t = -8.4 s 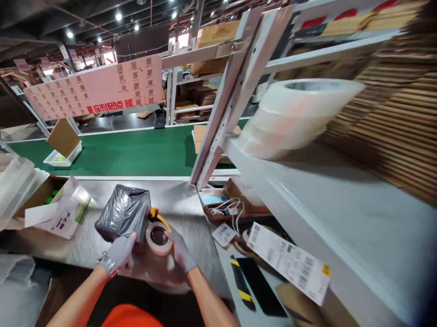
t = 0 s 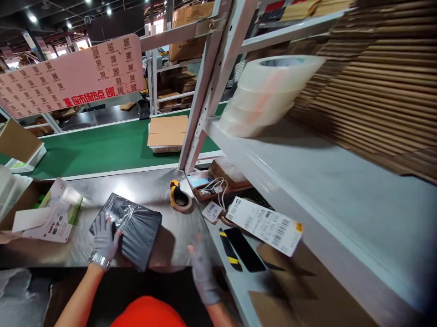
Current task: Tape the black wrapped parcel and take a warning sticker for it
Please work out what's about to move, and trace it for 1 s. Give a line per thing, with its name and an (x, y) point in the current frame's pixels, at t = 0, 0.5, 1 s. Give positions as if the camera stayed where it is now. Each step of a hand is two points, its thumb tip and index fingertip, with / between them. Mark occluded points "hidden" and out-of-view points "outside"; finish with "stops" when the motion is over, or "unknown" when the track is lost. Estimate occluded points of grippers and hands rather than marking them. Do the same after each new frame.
black plastic-wrapped parcel: (128, 229) (122, 223) (122, 223)
white shipping label: (264, 224) (254, 212) (162, 281)
left hand: (118, 230)/(112, 217) (121, 229)/(118, 217) (139, 285)/(143, 292)

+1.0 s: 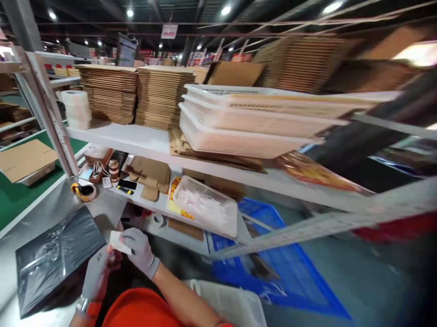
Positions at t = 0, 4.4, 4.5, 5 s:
white shipping label: (121, 242) (42, 269) stops
yellow and red warning sticker sheet: hidden (177, 233) (176, 230) (162, 245)
left hand: (113, 247)/(119, 252) (164, 243)/(151, 224) (177, 255)/(165, 224) (154, 249)/(153, 254)
right hand: (119, 244)/(115, 243) (188, 250)/(177, 240) (188, 255)/(175, 242) (170, 238)/(165, 225)

